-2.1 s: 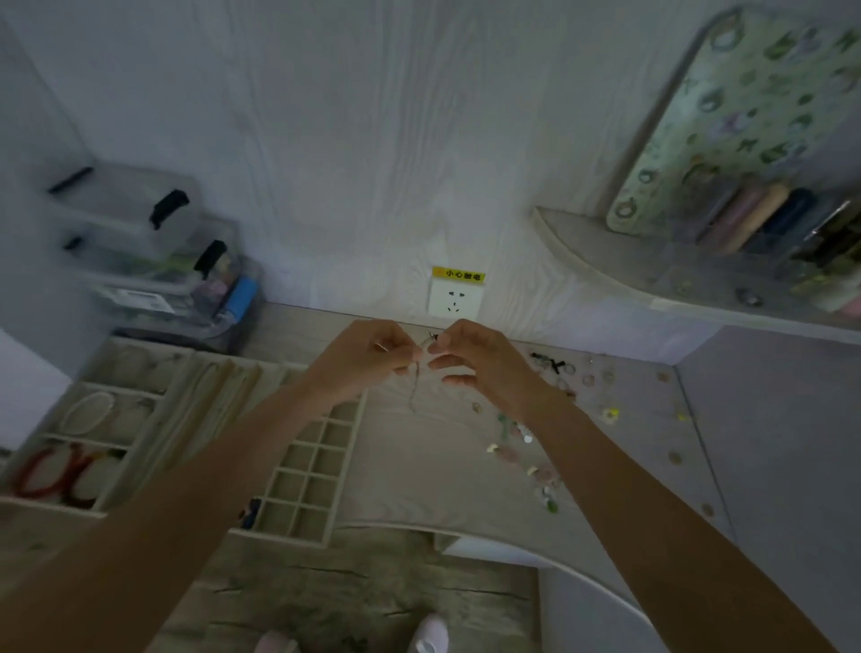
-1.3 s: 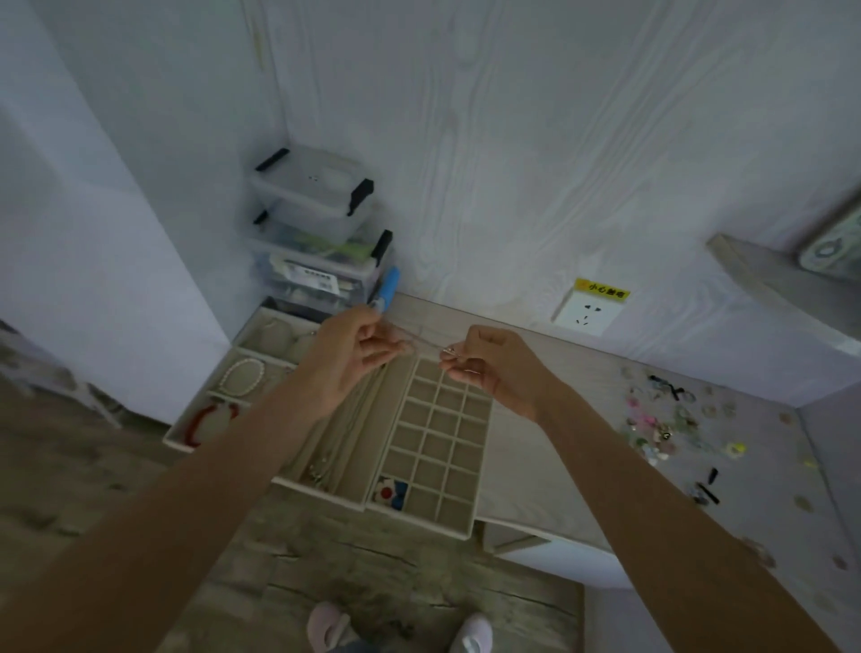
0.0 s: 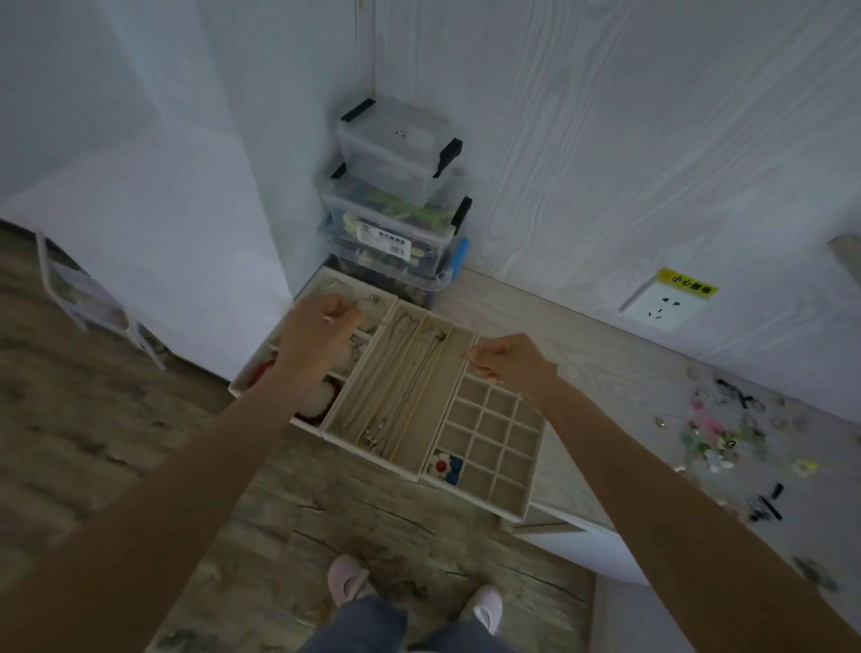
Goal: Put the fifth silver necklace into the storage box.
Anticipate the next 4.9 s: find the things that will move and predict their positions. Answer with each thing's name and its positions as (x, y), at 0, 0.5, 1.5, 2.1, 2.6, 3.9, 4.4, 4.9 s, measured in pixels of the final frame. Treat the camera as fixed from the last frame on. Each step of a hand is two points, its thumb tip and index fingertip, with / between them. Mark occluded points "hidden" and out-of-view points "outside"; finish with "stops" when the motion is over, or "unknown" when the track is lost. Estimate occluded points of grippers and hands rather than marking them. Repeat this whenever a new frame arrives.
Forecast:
silver necklace with dark pendant: (417, 337) (411, 380) (414, 408) (414, 416) (430, 413) (439, 401) stops
left hand: (360, 307)/(365, 319) (406, 342)/(404, 355) (419, 368)/(415, 375) (427, 367)/(425, 369) (430, 351)/(430, 351) (452, 324)/(462, 319) (440, 374)/(447, 357) (428, 419)/(445, 382)
right hand: (470, 353)/(469, 363) (432, 404)/(429, 407) (402, 443)/(425, 432) (414, 425)/(428, 409) (454, 384)/(456, 386) (456, 340)/(458, 345) (463, 340)/(466, 342) (470, 331)/(474, 340)

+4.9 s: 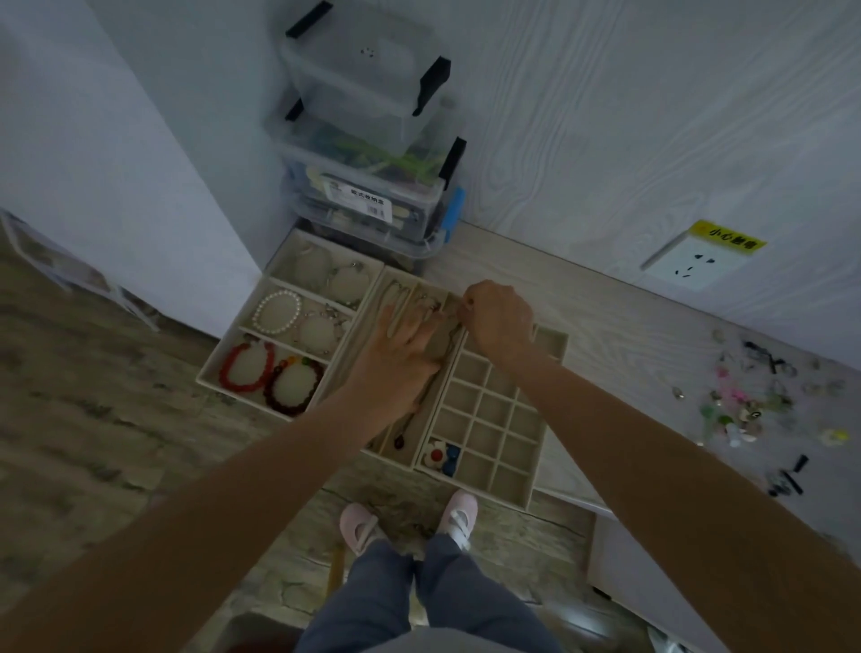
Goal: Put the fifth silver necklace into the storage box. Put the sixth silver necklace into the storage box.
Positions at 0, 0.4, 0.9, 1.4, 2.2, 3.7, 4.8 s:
silver necklace with dark pendant: (426, 385) (428, 381) (430, 380) (436, 363) (434, 360) hidden hidden
left hand: (421, 403)/(439, 360) (414, 420)/(434, 347) (403, 433)/(432, 346) (402, 424)/(427, 356) (405, 423)/(431, 358) (730, 357)/(739, 342) (723, 363)/(734, 354)
right hand: (466, 301)/(472, 311) (468, 313)/(463, 313) (463, 327)/(443, 308) (475, 327)/(457, 315) (471, 339)/(452, 323) (795, 397)/(782, 362) (768, 378)/(759, 371)

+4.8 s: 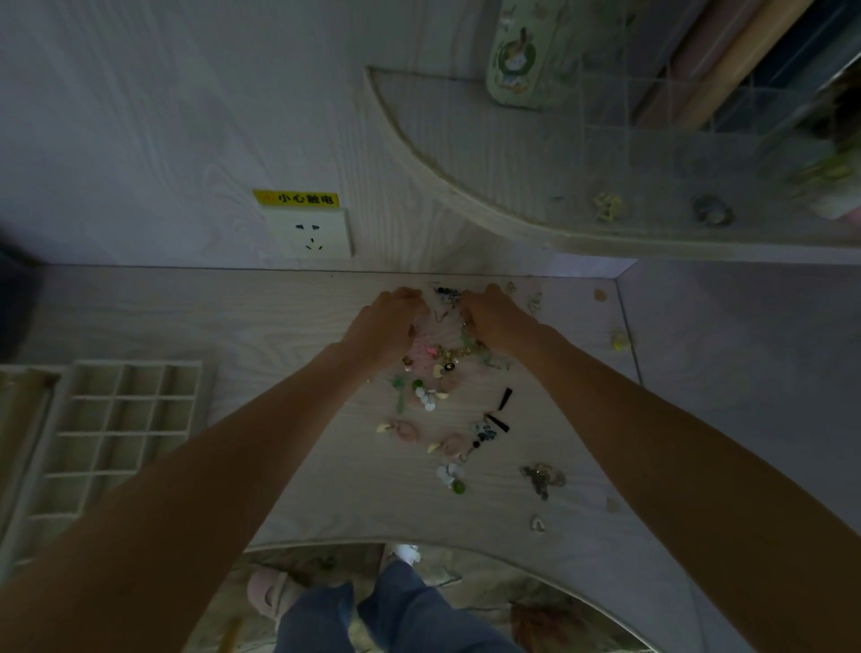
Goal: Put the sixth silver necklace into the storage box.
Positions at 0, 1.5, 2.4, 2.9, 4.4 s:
small silver ring: hidden (289, 348) (139, 365) (119, 367) (105, 373)
left hand: (407, 323)/(426, 307) (196, 346)/(182, 344) (76, 370)/(74, 356) (48, 381)/(94, 368) (41, 371)/(84, 358)
right hand: (466, 319)/(466, 312) (284, 366)/(282, 347) (119, 374)/(125, 364) (103, 378)/(105, 366) (106, 382)/(109, 375)

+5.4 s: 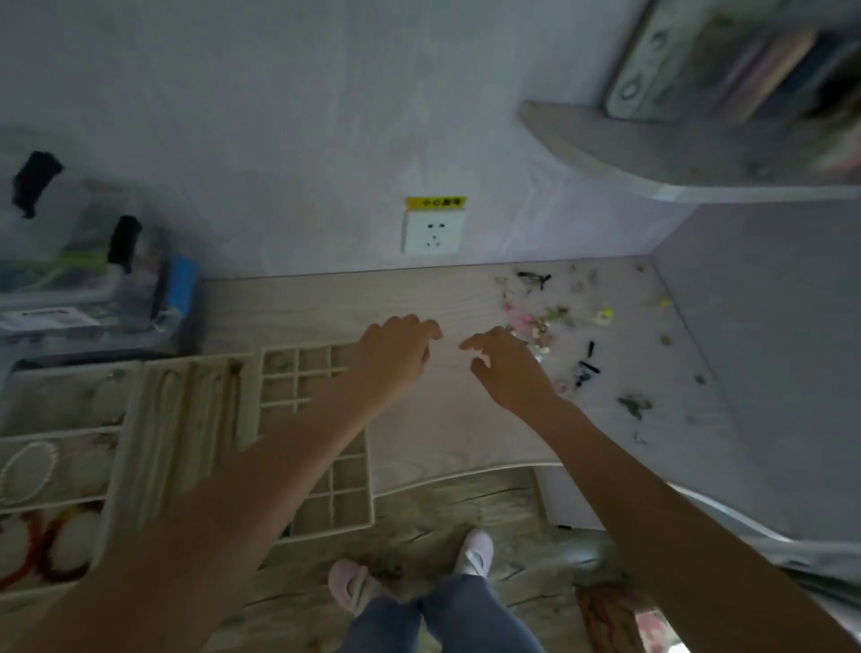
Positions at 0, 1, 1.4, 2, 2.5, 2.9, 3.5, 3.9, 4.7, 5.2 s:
thin silver necklace: (634, 405) (657, 400) (701, 326) (523, 293) (255, 278) (172, 386) (234, 413) (238, 417) (246, 411) (248, 413)
left hand: (424, 333)/(442, 322) (650, 384)/(642, 381) (683, 310)/(691, 304) (493, 227)/(524, 219) (240, 268)/(228, 279) (151, 414)/(141, 444) (207, 462)/(209, 490) (217, 468)/(217, 503) (243, 473)/(243, 484) (236, 466)/(237, 467)
right hand: (474, 357)/(460, 342) (663, 401)/(656, 405) (671, 338)/(673, 338) (539, 297)/(523, 297) (267, 270)/(267, 271) (224, 327)/(219, 335) (266, 350)/(261, 349) (258, 345)/(255, 353) (248, 347)/(249, 354) (255, 358)/(241, 350)

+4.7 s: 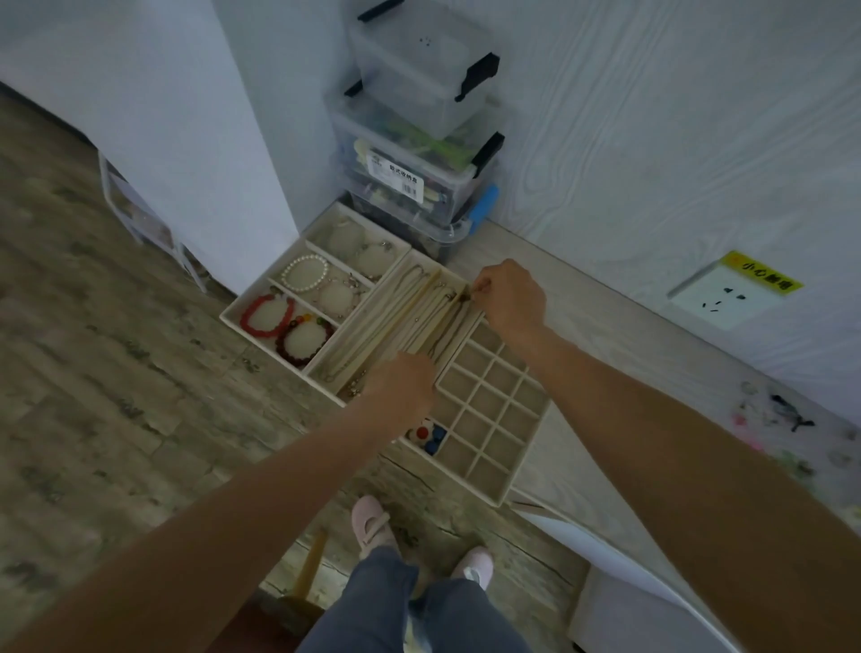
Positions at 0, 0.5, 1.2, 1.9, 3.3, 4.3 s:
thin silver necklace: (453, 333) (455, 335) (436, 352) (434, 355) (433, 361) (442, 356)
left hand: (421, 377)/(414, 385) (424, 369)/(419, 370) (392, 384)/(407, 364) (397, 403)/(393, 395) (376, 403)/(402, 396) (411, 399)/(432, 375)
right hand: (482, 284)/(476, 290) (483, 297)/(473, 283) (471, 324)/(452, 299) (469, 322)/(466, 312) (475, 320)/(471, 311) (485, 317)/(472, 303)

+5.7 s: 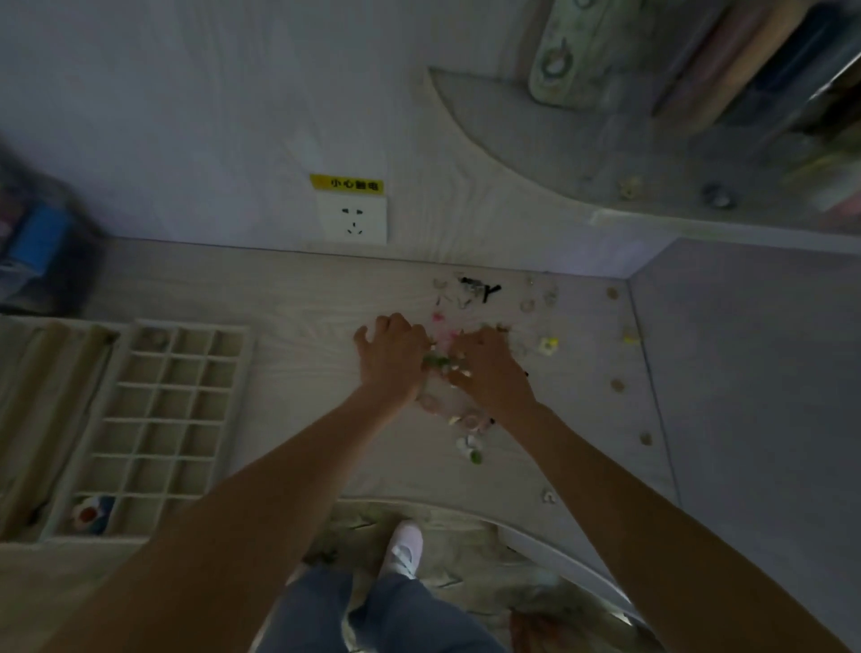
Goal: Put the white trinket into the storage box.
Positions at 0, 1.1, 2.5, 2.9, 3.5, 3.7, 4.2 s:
white trinket: (445, 364) (469, 358) (378, 341) (264, 358) (67, 456) (61, 475) (106, 467)
left hand: (425, 354)/(418, 335) (457, 359)/(455, 351) (330, 321)/(319, 324) (256, 366)/(258, 354) (41, 451)/(41, 446) (37, 477)/(30, 472) (95, 469)/(89, 460)
right hand: (449, 370)/(455, 353) (462, 359)/(465, 357) (387, 328)/(387, 319) (260, 339)/(264, 361) (81, 454)/(89, 462) (70, 467)/(88, 476) (116, 458)/(125, 456)

